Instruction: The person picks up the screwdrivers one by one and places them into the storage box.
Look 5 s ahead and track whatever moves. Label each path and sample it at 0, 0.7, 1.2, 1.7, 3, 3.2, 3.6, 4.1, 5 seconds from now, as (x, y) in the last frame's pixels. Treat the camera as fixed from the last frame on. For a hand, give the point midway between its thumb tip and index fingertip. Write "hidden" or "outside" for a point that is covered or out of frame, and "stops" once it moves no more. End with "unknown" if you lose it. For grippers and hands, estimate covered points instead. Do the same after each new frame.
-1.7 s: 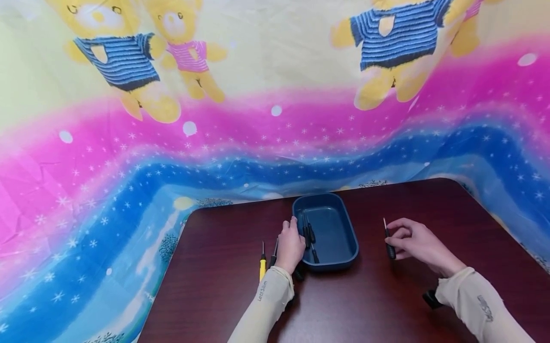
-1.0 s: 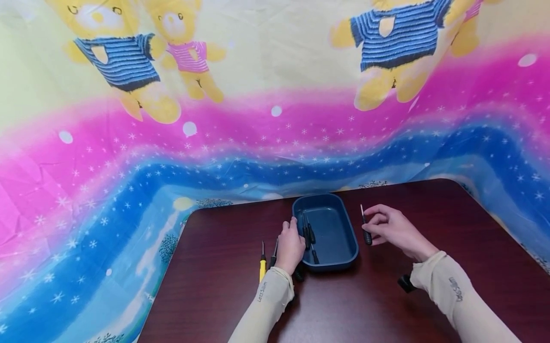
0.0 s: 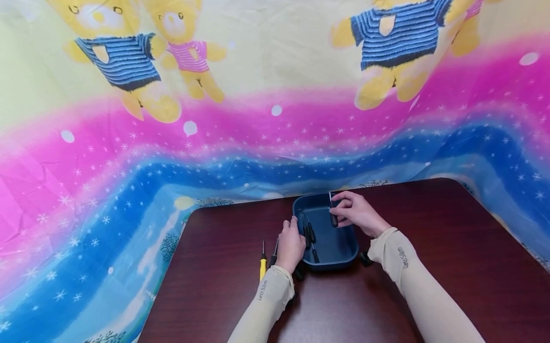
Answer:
small black screwdriver: (333, 214) (320, 212) (317, 214) (315, 219) (313, 225) stops
right hand: (334, 206) (322, 203) (319, 207) (317, 212) (315, 218) (315, 218) (316, 219) (317, 215) (344, 200)

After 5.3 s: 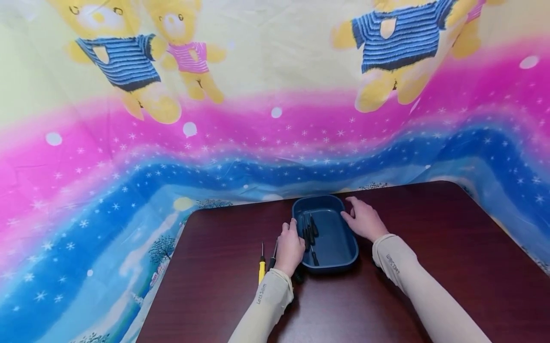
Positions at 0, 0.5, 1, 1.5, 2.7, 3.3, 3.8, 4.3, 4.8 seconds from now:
yellow-handled screwdriver: (262, 266) (262, 266) (262, 266) (262, 266) (263, 269) (262, 262) (271, 255) (277, 252) (289, 244)
left hand: (301, 228) (301, 229) (272, 232) (265, 263) (268, 266) (265, 258) (274, 251) (280, 246) (291, 239)

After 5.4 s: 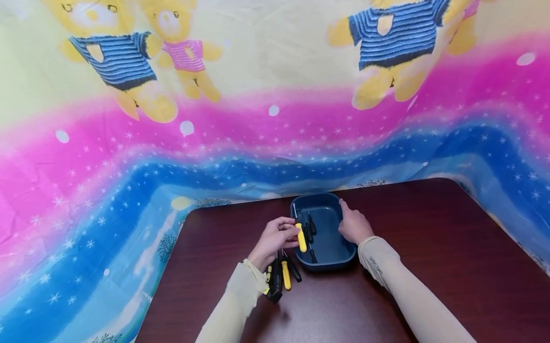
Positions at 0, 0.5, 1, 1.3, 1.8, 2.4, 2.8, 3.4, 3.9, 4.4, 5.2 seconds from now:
yellow-handled screwdriver: (300, 232) (314, 222) (325, 217) (329, 217) (334, 218) (336, 221) (335, 222) (339, 227) stops
left hand: (302, 226) (316, 217) (328, 213) (332, 212) (336, 214) (338, 217) (338, 218) (340, 225) (339, 224) (325, 206) (267, 243)

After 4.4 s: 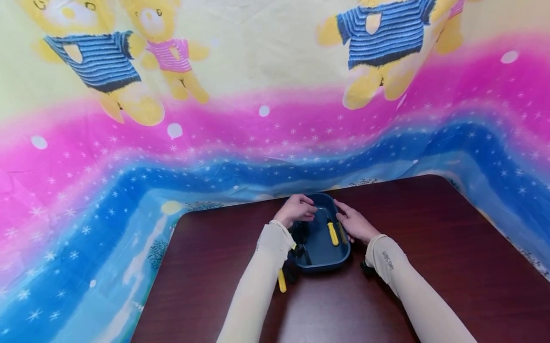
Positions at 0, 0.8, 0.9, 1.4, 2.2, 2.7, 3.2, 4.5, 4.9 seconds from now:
black and yellow screwdriver: (264, 268) (264, 268) (264, 268) (264, 269) (258, 257) (264, 246) (275, 235) (306, 217) (313, 219)
left hand: (318, 207) (261, 245) (261, 254) (268, 268) (262, 256) (267, 244) (277, 232) (309, 214) (316, 216)

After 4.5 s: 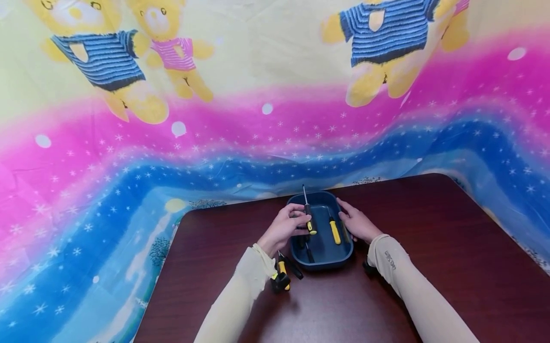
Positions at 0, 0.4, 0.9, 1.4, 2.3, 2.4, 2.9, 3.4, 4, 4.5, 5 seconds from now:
black and yellow screwdriver: (308, 215) (315, 217) (323, 218) (325, 224) (330, 231) stops
left hand: (311, 212) (319, 214) (326, 216) (327, 222) (330, 228) (330, 229) (330, 227) (314, 215) (273, 241) (276, 266) (274, 268)

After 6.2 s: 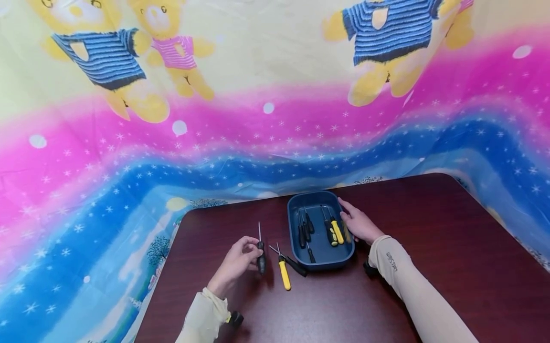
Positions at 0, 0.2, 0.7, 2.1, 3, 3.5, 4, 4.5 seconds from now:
large black screwdriver: (260, 252) (265, 248) (274, 238) (309, 221) (317, 219) (322, 221) (326, 227) (326, 230)
left hand: (264, 248) (267, 243) (276, 235) (311, 217) (320, 215) (325, 217) (328, 221) (328, 224)

